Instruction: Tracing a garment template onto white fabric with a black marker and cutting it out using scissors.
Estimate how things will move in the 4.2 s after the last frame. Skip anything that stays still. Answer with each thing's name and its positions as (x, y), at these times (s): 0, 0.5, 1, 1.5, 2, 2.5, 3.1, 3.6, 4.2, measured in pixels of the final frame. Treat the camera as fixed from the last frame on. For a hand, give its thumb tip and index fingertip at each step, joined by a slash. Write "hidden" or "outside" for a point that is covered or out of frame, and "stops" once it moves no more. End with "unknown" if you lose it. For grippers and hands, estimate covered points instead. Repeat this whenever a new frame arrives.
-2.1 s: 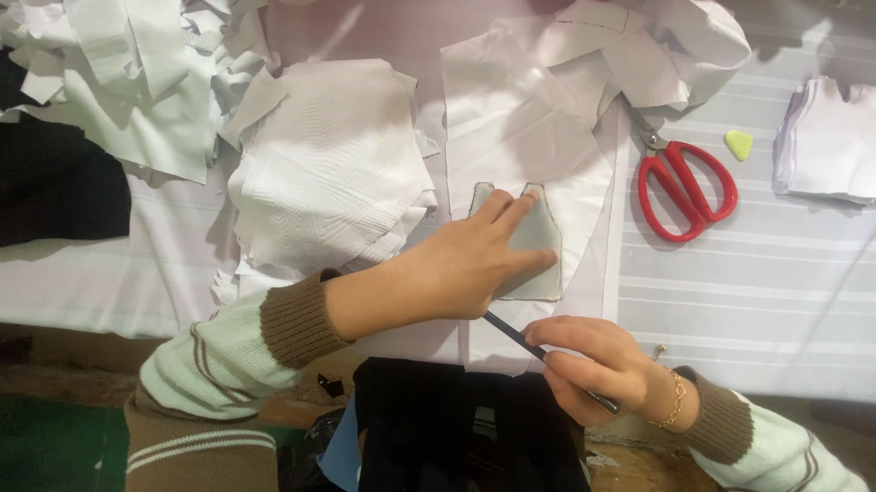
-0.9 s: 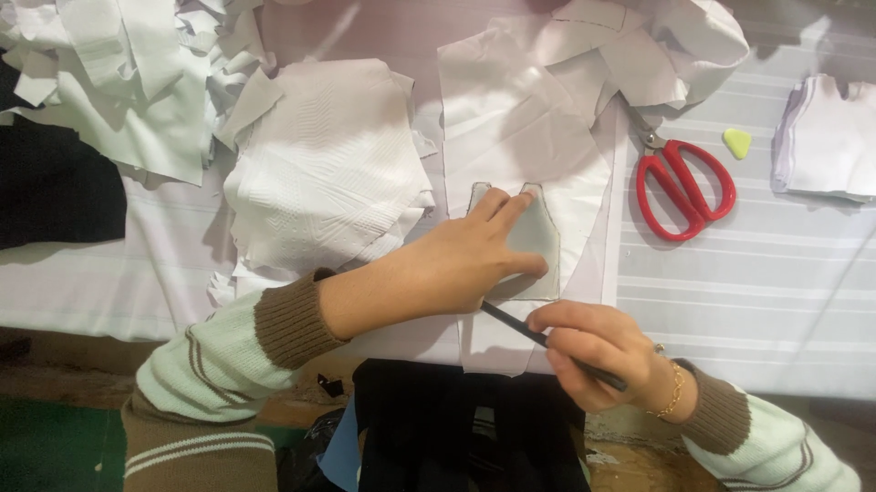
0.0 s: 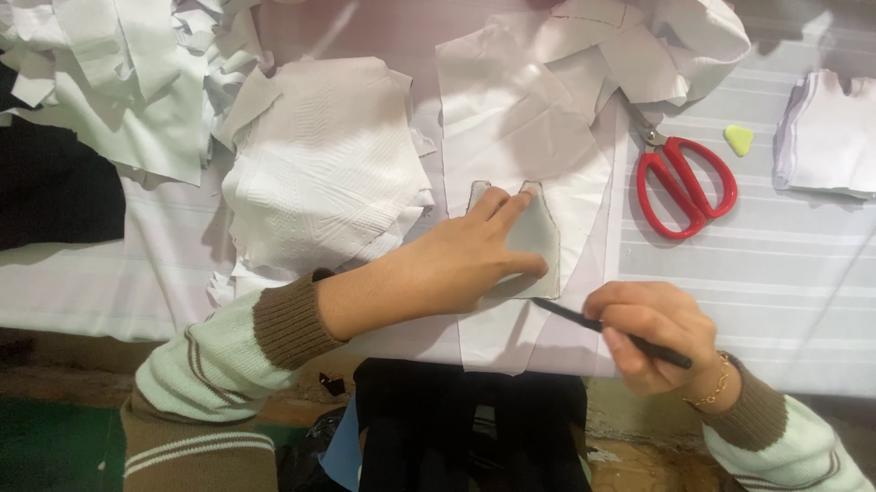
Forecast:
black marker pen: (609, 331) (636, 321) (698, 312) (702, 305) (538, 250) (477, 265) (473, 248) (478, 222) (474, 228)
left hand: (472, 270)/(537, 269) (480, 259)/(531, 276) (466, 253)/(517, 276) (484, 294)/(526, 278) (530, 320)/(550, 264) (539, 315)/(534, 291) (557, 321)/(557, 268) (540, 326)/(538, 288) (558, 320)/(552, 265)
right hand: (612, 329)/(602, 329) (642, 307)/(632, 308) (709, 304)/(696, 295) (718, 284)/(707, 285) (521, 239)/(508, 243) (465, 262)/(469, 272) (456, 242)/(463, 255) (465, 213)/(470, 230) (459, 220)/(469, 236)

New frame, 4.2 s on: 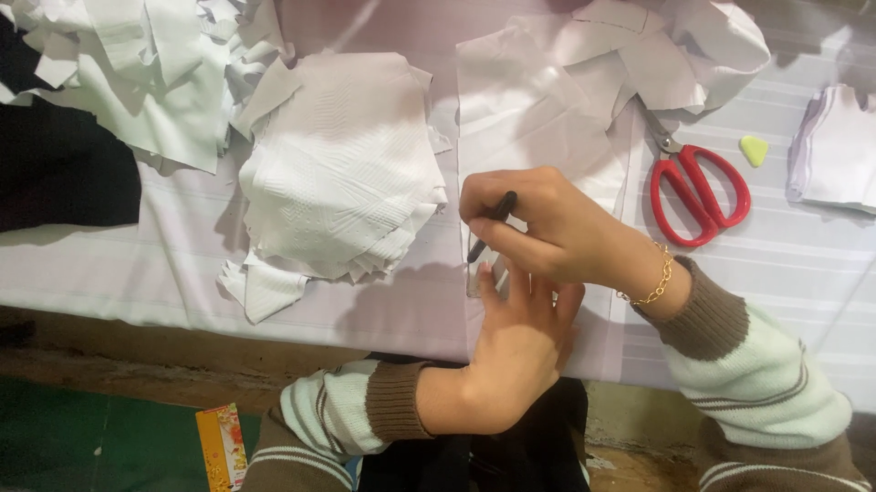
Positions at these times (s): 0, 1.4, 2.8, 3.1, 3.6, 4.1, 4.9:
black marker pen: (491, 227) (508, 186) (521, 164) (519, 165) (525, 158) (524, 157) (541, 131)
left hand: (567, 322)/(563, 267) (517, 274)/(522, 259) (524, 268)/(522, 225) (519, 276)/(516, 230) (502, 281)/(520, 240) (506, 277)/(518, 240) (524, 271)/(521, 211)
right hand: (477, 218)/(486, 235) (500, 177)/(502, 189) (517, 150)/(512, 170) (513, 151)/(510, 171) (520, 144)/(512, 164) (519, 145)/(515, 165) (536, 115)/(527, 134)

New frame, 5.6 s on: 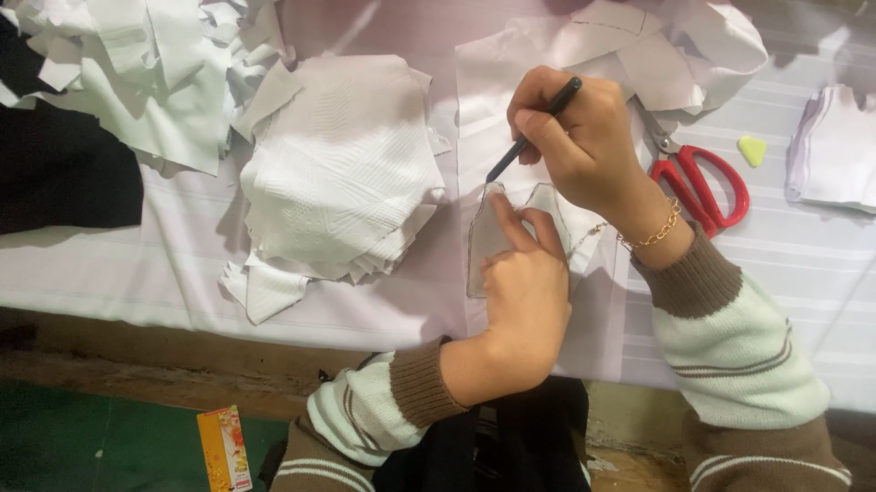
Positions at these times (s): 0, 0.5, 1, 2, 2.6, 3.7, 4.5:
black marker pen: (534, 130) (537, 128) (544, 128) (567, 178) (581, 181) (611, 155) (614, 150)
left hand: (535, 280)/(518, 214) (550, 278)/(517, 211) (547, 272)/(513, 213) (537, 282)/(519, 235) (540, 282)/(518, 232) (545, 281)/(534, 207) (535, 274)/(535, 196)
right hand: (530, 116)/(524, 136) (533, 113)/(525, 134) (542, 109)/(533, 131) (557, 158)/(549, 176) (582, 158)/(567, 179) (610, 132)/(590, 154) (618, 131)/(602, 147)

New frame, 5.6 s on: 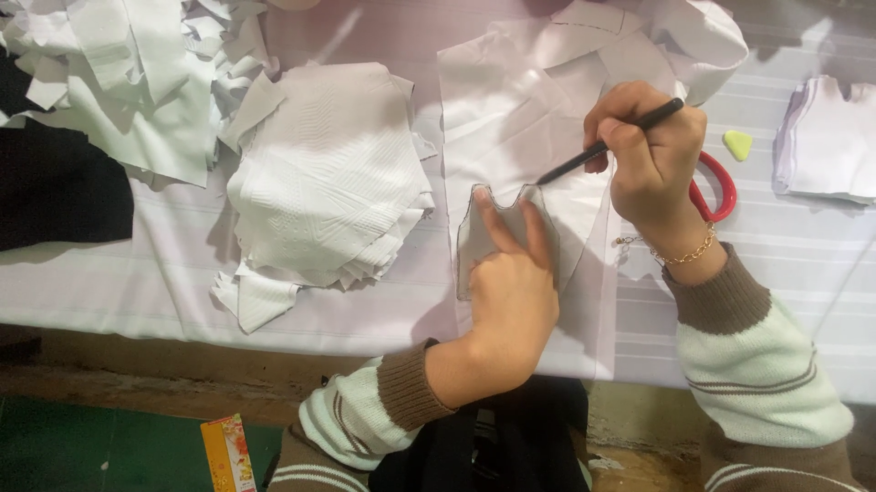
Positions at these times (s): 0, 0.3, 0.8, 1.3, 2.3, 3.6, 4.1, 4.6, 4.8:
black marker pen: (609, 142) (603, 142) (644, 143) (557, 171) (770, 125) (535, 182) (531, 185) stops
grey garment template: (508, 247) (508, 247) (508, 247) (510, 247) (623, 132) (501, 251) (498, 250) (501, 250) (504, 256)
long white fabric piece: (520, 191) (520, 191) (520, 191) (520, 191) (522, 241) (513, 277) stops
left hand: (530, 276)/(525, 194) (527, 274)/(523, 198) (555, 292)/(525, 212) (545, 297)/(520, 257) (485, 409)/(496, 410) (452, 173)/(447, 157) (462, 165)/(455, 151) (545, 342)/(535, 363) (549, 361)/(534, 381)
right hand: (611, 124)/(595, 143) (603, 124)/(589, 139) (638, 116)/(626, 139) (527, 216)/(555, 190) (688, 86)/(709, 64) (495, 228)/(508, 174) (495, 257)/(504, 176) (501, 256)/(514, 181) (505, 261)/(517, 185)

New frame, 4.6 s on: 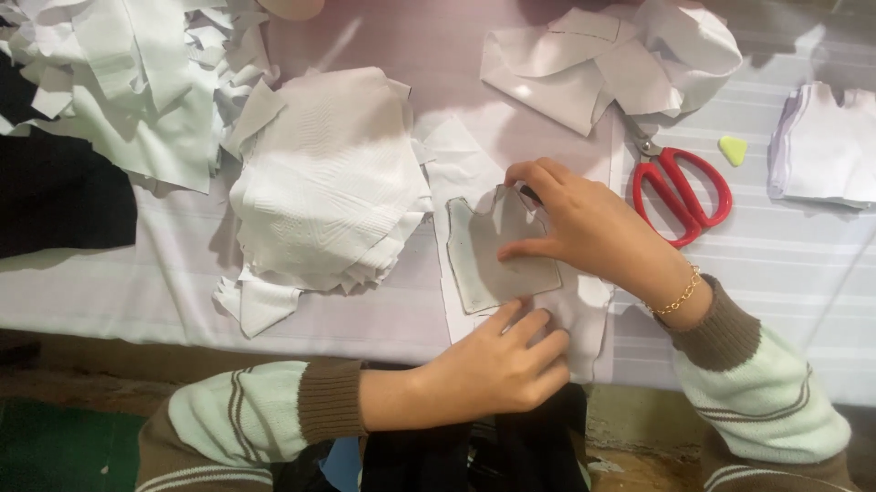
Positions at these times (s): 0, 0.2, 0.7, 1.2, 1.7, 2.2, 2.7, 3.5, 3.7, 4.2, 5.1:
black marker pen: (531, 194) (530, 197) (525, 200) (533, 200) (535, 204) (535, 204) (536, 203) (616, 158) (605, 195) (600, 210) (595, 213)
grey garment template: (501, 254) (505, 260) (507, 272) (502, 272) stops
left hand: (545, 346)/(535, 366) (549, 365)/(534, 384) (493, 261)/(503, 251) (461, 247)/(459, 188) (454, 249)/(472, 203) (452, 244)/(473, 196) (478, 244)/(497, 238) (485, 258)/(493, 255) (509, 260)/(493, 256) (485, 275)/(533, 264) (486, 271)/(528, 266)
right hand: (501, 261)/(514, 186) (505, 266)/(517, 191) (505, 271)/(511, 190) (514, 292)/(508, 184) (514, 286)/(502, 198) (513, 278)/(496, 194) (511, 270)/(500, 190) (641, 135)/(622, 150) (606, 184)/(624, 184) (606, 199)/(605, 199) (599, 204)/(588, 200)

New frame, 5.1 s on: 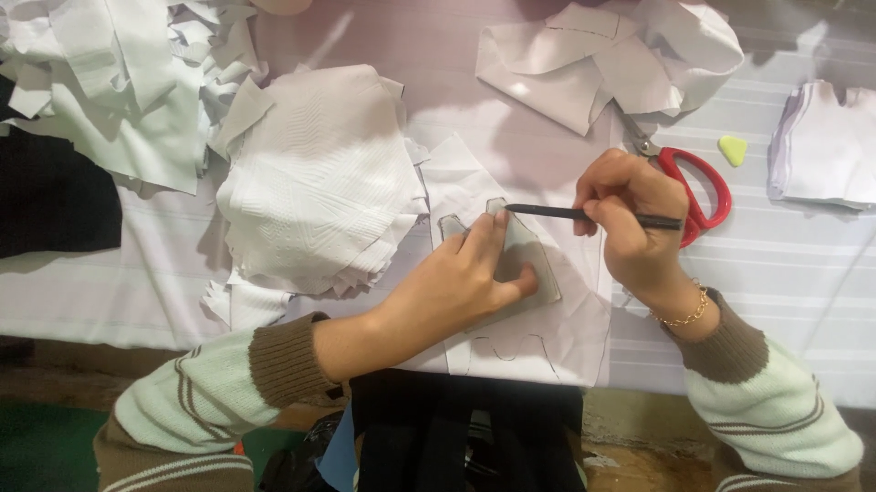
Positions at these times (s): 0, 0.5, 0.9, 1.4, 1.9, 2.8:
black marker pen: (593, 215) (593, 210) (602, 216) (622, 224) (634, 238) (592, 223)
left hand: (481, 272)/(524, 269) (484, 274)/(525, 269) (479, 275)/(538, 268) (479, 271)/(545, 263) (487, 270)/(550, 262) (495, 273)/(542, 260)
right hand: (596, 205)/(585, 202) (598, 199)/(587, 195) (603, 201)/(593, 205) (620, 210)/(608, 216) (635, 226)/(629, 233) (596, 211)/(599, 214)

